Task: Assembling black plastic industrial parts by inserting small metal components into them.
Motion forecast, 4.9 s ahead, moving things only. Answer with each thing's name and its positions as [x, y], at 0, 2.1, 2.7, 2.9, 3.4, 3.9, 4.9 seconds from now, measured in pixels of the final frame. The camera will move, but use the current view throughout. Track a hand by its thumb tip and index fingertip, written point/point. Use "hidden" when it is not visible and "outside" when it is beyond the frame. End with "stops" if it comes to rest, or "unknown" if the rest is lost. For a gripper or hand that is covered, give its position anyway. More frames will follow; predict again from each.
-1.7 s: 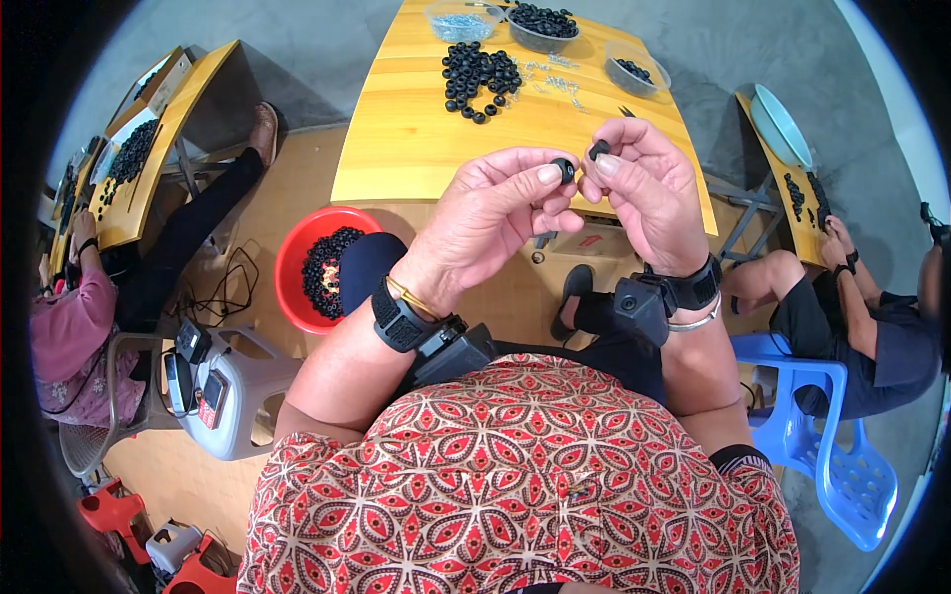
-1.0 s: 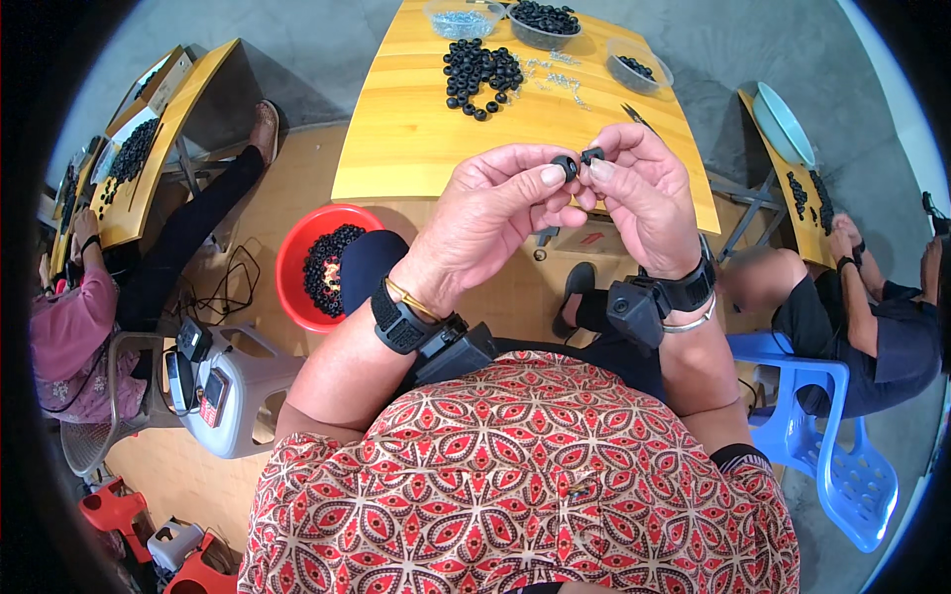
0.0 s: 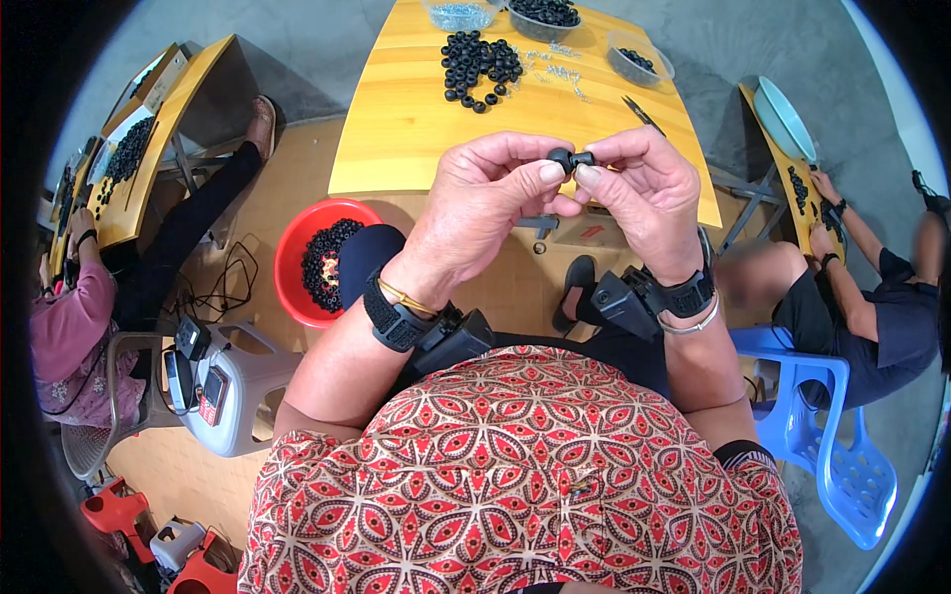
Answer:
round black plastic cap: [560, 160] [568, 174] [575, 183] [575, 181] [568, 180] [567, 177] [560, 173]
small black insert with metal contacts: [584, 159] [578, 181] [579, 184] [579, 185] [579, 187] [581, 177] [577, 174]
left hand: [551, 165]/[566, 149] [548, 170]/[563, 155] [562, 177]/[579, 162] [566, 174]/[576, 167] [548, 167]/[567, 174] [551, 170]/[574, 161] [545, 170]/[563, 156]
right hand: [588, 172]/[590, 153] [585, 175]/[591, 175] [576, 197]/[584, 200] [582, 193]/[588, 196] [588, 180]/[593, 181] [590, 173]/[589, 170] [587, 173]/[591, 170]

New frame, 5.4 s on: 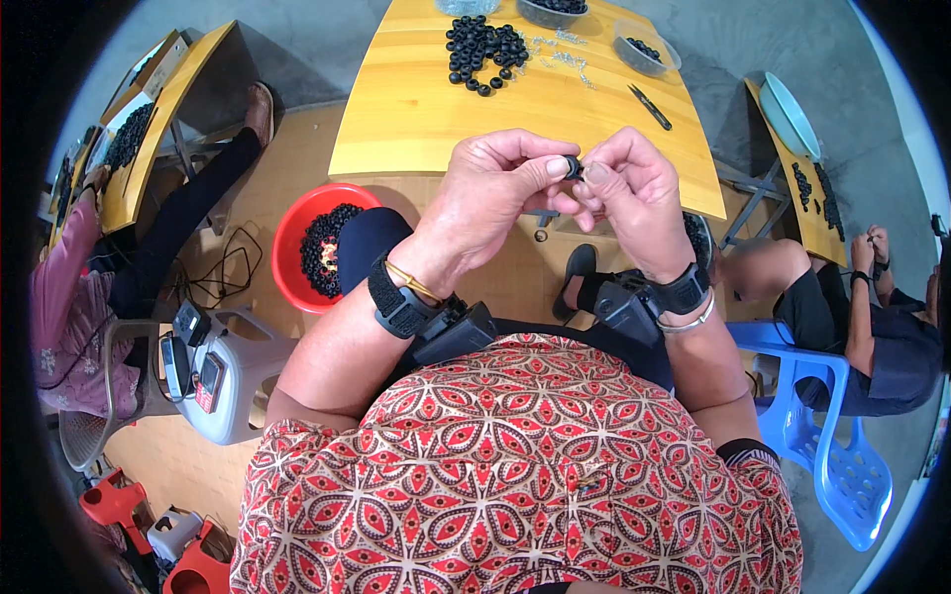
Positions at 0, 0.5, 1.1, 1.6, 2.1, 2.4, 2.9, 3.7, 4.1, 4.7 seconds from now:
round black plastic cap: [572, 166] [568, 165] [567, 152] [555, 150] [570, 164] [572, 165] [578, 159] [573, 163] stops
small black insert with metal contacts: [581, 172] hidden hidden [559, 165] [585, 170] [586, 172] [579, 175] [586, 176] hidden hidden
left hand: [558, 161]/[574, 150] [559, 157]/[570, 153] [562, 154]/[563, 147] [543, 148]/[556, 146] [552, 155]/[555, 132] [559, 157]/[548, 122] [545, 151]/[567, 165] [562, 160]/[576, 171] [558, 165]/[571, 174] [559, 163]/[570, 178]
right hand: [586, 165]/[593, 167] [578, 168]/[591, 178] [581, 159]/[588, 173] [569, 173]/[572, 155] [556, 187]/[554, 144] [559, 182]/[558, 151] [562, 180]/[569, 142] [554, 185]/[560, 146] [550, 186]/[557, 154] [551, 182]/[558, 154]

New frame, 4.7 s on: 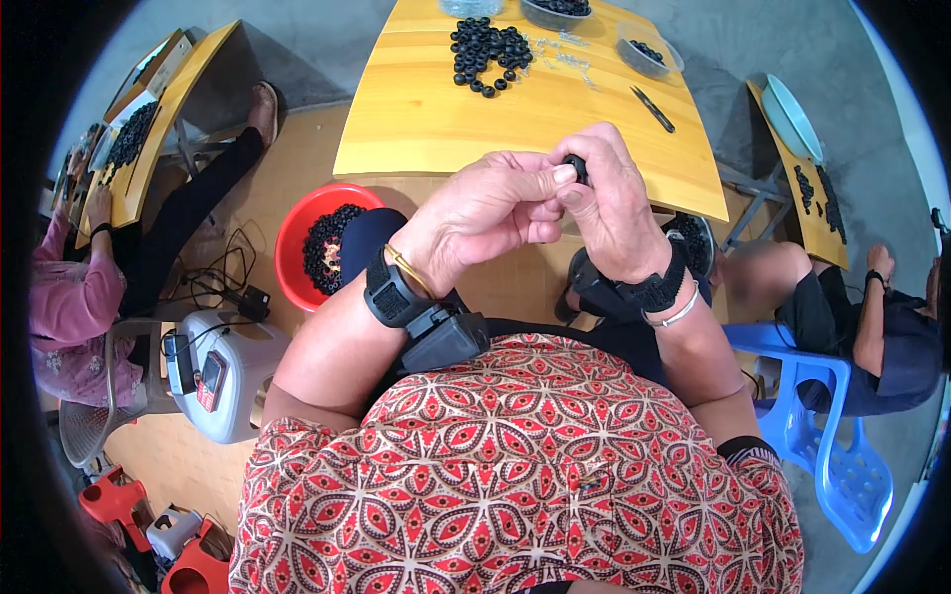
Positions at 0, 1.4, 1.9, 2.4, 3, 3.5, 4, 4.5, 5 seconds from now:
round black plastic cap: [574, 168] [631, 158] [624, 164] [611, 154] [608, 161] [590, 143] [596, 148] [592, 148] [587, 142]
small black insert with metal contacts: hidden [637, 175] hidden hidden hidden [600, 153] [597, 154] stops
left hand: [563, 163]/[575, 178] [637, 190]/[618, 101] [616, 154]/[632, 184] [591, 143]/[604, 164] [596, 151]/[608, 177] [576, 136]/[590, 157] [590, 149]/[596, 162] [578, 142]/[595, 166] [569, 128]/[593, 155]
right hand: [556, 182]/[562, 154] [608, 193]/[608, 138] [600, 198]/[603, 137] [605, 169]/[632, 159] [620, 194]/[622, 186] [598, 154]/[613, 147] [610, 151]/[619, 151] [605, 161]/[615, 160] [600, 158]/[608, 145]

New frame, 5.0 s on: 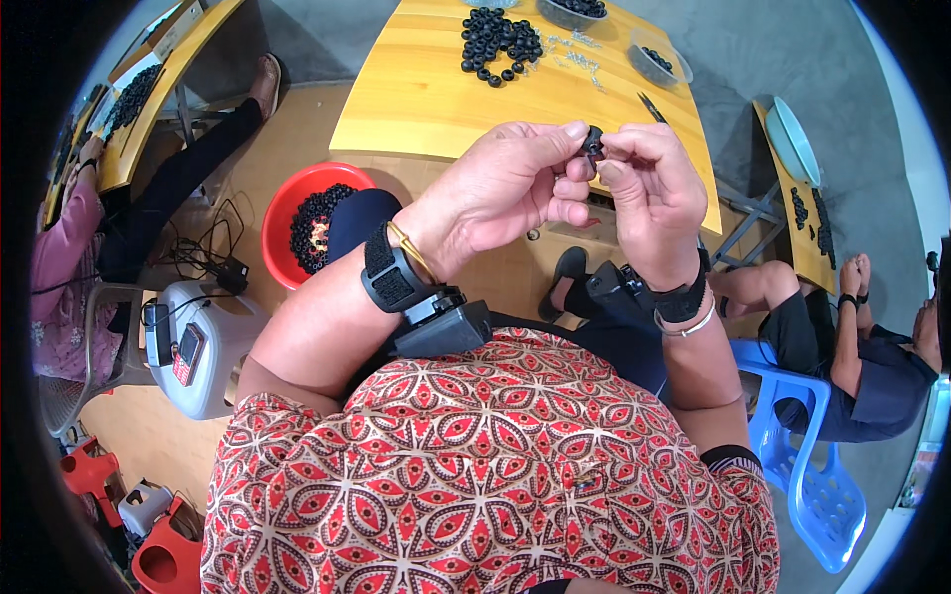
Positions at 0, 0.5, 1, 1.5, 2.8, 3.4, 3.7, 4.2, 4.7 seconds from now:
round black plastic cap: [591, 138] [585, 145] [577, 146] [569, 143] [576, 145] [579, 148] stops
left hand: [575, 122]/[596, 152] [570, 131]/[591, 151] [556, 129]/[581, 143] [548, 130]/[565, 144] [556, 132]/[578, 151] [562, 138]/[582, 147] [565, 142]/[582, 154] [572, 145]/[588, 158] [574, 143]/[582, 171]
right hand: [602, 156]/[612, 144] [595, 155]/[604, 152] [604, 154]/[594, 140] [620, 141]/[601, 129] [610, 146]/[606, 145] [607, 147]/[607, 151] [597, 153]/[607, 157] [593, 153]/[603, 158] [591, 159]/[597, 159]

